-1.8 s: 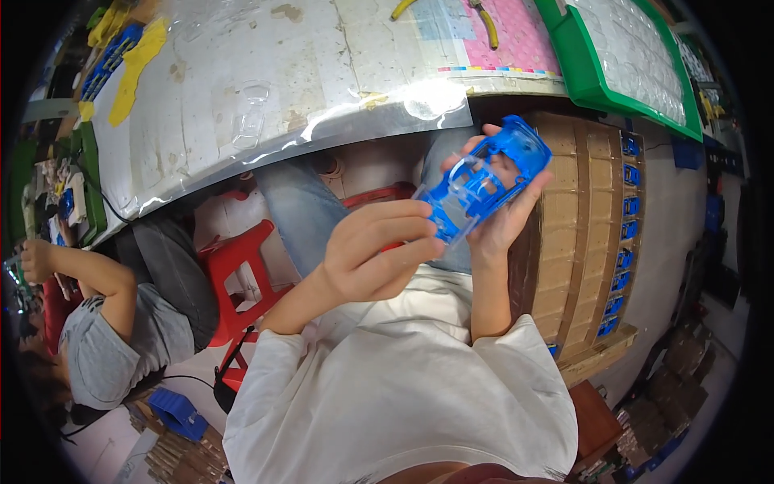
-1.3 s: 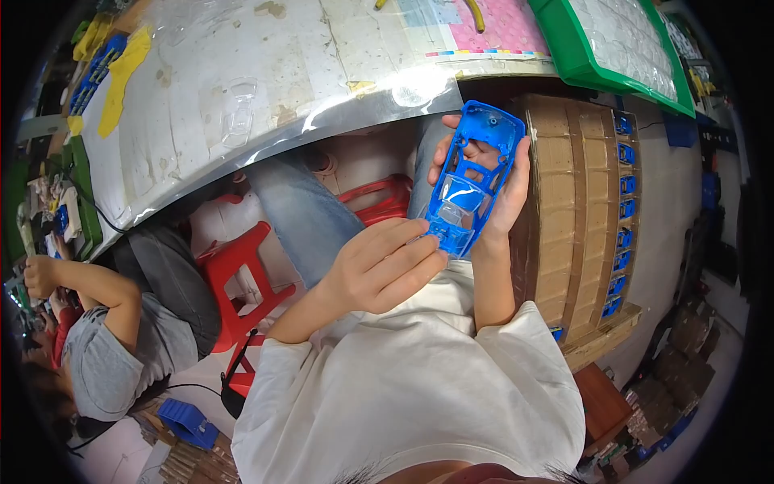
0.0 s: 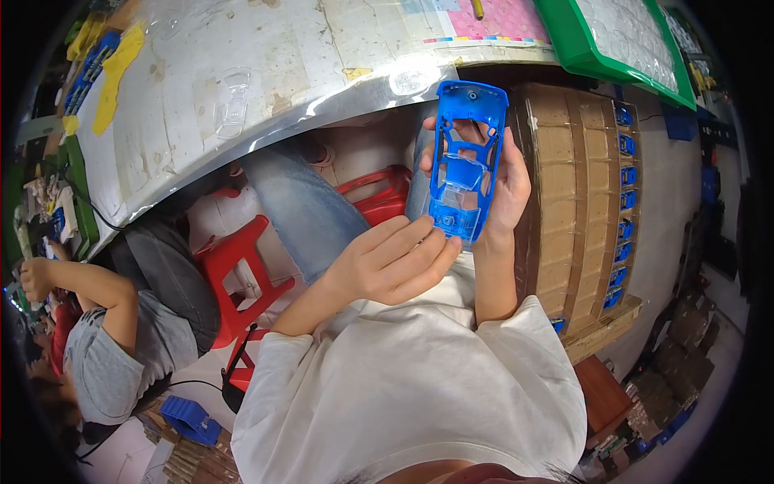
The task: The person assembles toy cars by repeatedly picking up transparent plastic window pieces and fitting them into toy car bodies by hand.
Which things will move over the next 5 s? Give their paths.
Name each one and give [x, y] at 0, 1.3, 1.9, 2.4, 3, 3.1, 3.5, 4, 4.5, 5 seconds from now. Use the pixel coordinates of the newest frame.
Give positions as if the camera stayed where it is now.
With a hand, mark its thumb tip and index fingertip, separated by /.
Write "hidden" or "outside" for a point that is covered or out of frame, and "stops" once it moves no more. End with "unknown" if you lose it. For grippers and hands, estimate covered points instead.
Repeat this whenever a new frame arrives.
blue toy car body: [464, 163] [455, 169] [444, 175] [431, 174] [411, 192] [409, 189] [410, 181] [410, 179] stops
clear plastic window piece: [458, 197] [451, 203] [442, 191] [433, 184] [419, 194] [417, 190] [414, 182] [414, 180] stops
left hand: [439, 245]/[453, 240] [435, 254]/[448, 246] [427, 245]/[451, 234] [430, 238]/[445, 222] [404, 166]/[388, 140] [402, 159]/[391, 142] [407, 159]/[394, 151] [408, 161]/[392, 147] [413, 157]/[395, 144] [409, 155]/[398, 143]
right hand: [511, 127]/[447, 106] [499, 129]/[434, 114] [488, 140]/[427, 123] [470, 142]/[416, 135] [448, 160]/[413, 146] [438, 172]/[413, 151] [420, 168]/[414, 161] [424, 165]/[423, 161] [430, 163]/[435, 159] [424, 158]/[429, 155]

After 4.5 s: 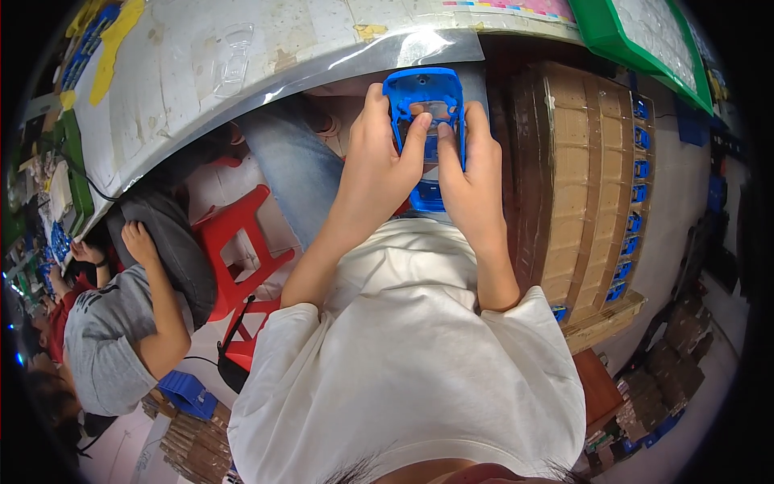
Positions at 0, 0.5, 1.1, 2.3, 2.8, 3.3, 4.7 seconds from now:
blue toy car body: [426, 138] [423, 135] [414, 129] [389, 116] [132, 72] [109, 110] hidden
blue toy car body: [559, 313] [559, 313] [559, 313] [559, 313] [559, 313] [539, 330] [508, 145]
clear plastic window piece: [231, 59] [231, 59] [231, 59] [231, 59] [231, 59] [231, 59] [411, 108]
left hand: [427, 119]/[407, 105] [423, 118]/[411, 104] [411, 109]/[401, 96] [409, 140]/[347, 76] [138, 87]/[120, 106] [258, 85]/[235, 65] [385, 137]/[383, 132]
right hand: [445, 127]/[452, 123] [439, 121]/[444, 119] [431, 121]/[438, 117] [386, 183]/[405, 121] [559, 291]/[559, 298] [554, 300]/[554, 306] [555, 150]/[470, 85]

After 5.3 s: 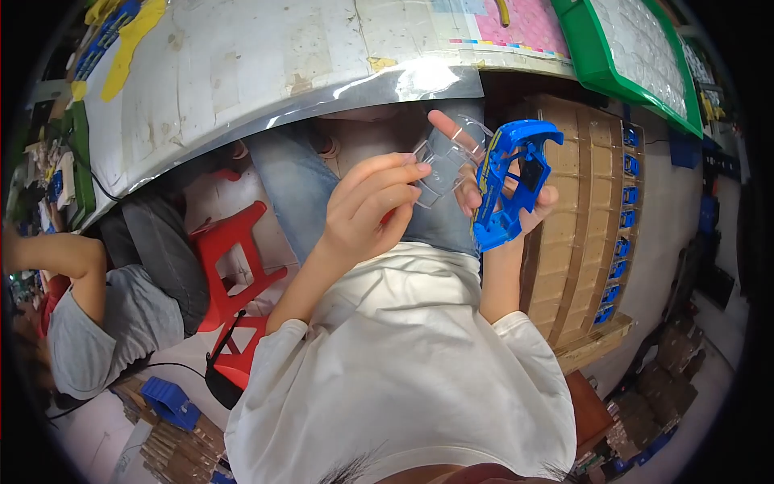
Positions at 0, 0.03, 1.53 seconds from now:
blue toy car body: [512, 183] [511, 182] [529, 177]
left hand: [406, 190]/[414, 190] [406, 190]/[413, 189] [413, 202]/[411, 210]
right hand: [557, 187]/[500, 130] [556, 188]/[498, 123] [575, 191]/[534, 126]

